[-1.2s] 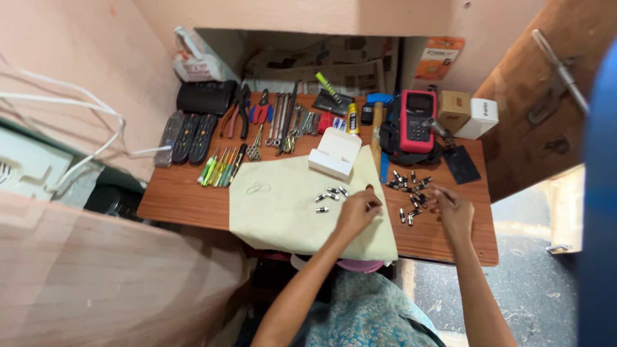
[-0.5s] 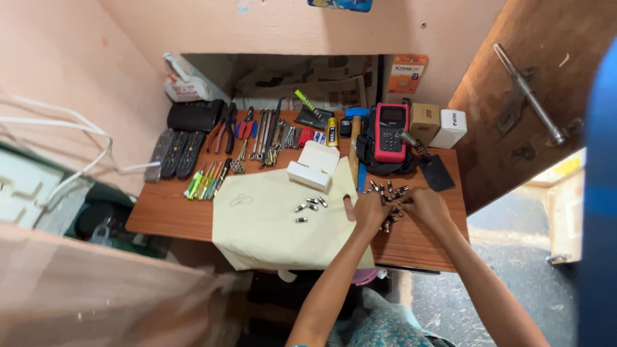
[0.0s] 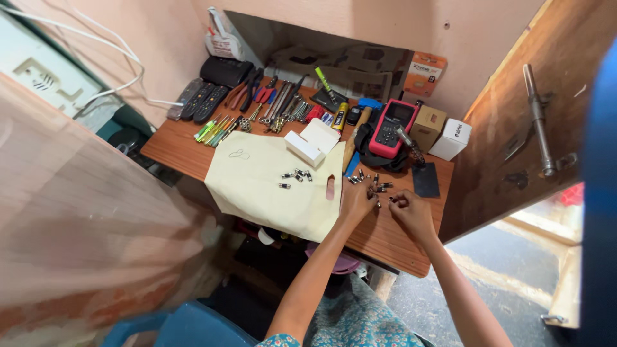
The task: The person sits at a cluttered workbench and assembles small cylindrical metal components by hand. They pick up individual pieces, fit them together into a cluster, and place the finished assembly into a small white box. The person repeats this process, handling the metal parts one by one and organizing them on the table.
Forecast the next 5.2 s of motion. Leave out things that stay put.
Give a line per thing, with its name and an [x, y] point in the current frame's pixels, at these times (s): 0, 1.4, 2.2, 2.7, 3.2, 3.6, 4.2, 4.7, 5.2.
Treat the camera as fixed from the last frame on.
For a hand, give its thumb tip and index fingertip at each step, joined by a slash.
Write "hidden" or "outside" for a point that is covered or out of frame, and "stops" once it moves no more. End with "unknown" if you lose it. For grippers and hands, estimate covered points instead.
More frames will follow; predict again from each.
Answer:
small cylindrical metal connector: hidden hidden hidden [368, 210] [369, 196] hidden hidden hidden hidden
left hand: [376, 197]/[373, 190] [383, 200]/[386, 185] [378, 198]/[380, 184] [358, 207]/[362, 205] [371, 199]/[370, 192] [374, 201]/[375, 193] [367, 199]/[366, 191] [356, 213]/[356, 212] [371, 212]/[365, 208]

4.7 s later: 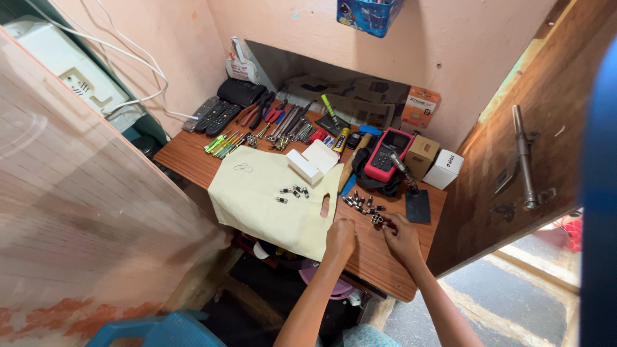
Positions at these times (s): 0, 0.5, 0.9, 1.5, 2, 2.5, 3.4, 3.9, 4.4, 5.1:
small cylindrical metal connector: hidden hidden [346, 224] [358, 216] hidden hidden hidden hidden hidden hidden
small cylindrical metal connector: hidden hidden hidden hidden hidden hidden [359, 214] [394, 216] [400, 218] [393, 221]
left hand: [350, 230]/[350, 230] [363, 230]/[358, 226] [344, 223]/[339, 219] [361, 222]/[361, 218] [365, 223]/[365, 217] [357, 215]/[357, 209] [357, 212]/[358, 206] [394, 214]/[392, 206] [394, 221]/[393, 211] [365, 225]/[363, 216]
right hand: [384, 225]/[382, 213] [383, 224]/[379, 213] [384, 223]/[381, 212] [379, 226]/[379, 212] [374, 229]/[379, 214] [391, 223]/[389, 211] [386, 223]/[383, 213] [395, 220]/[398, 213] [396, 220]/[398, 213] [389, 223]/[392, 215]

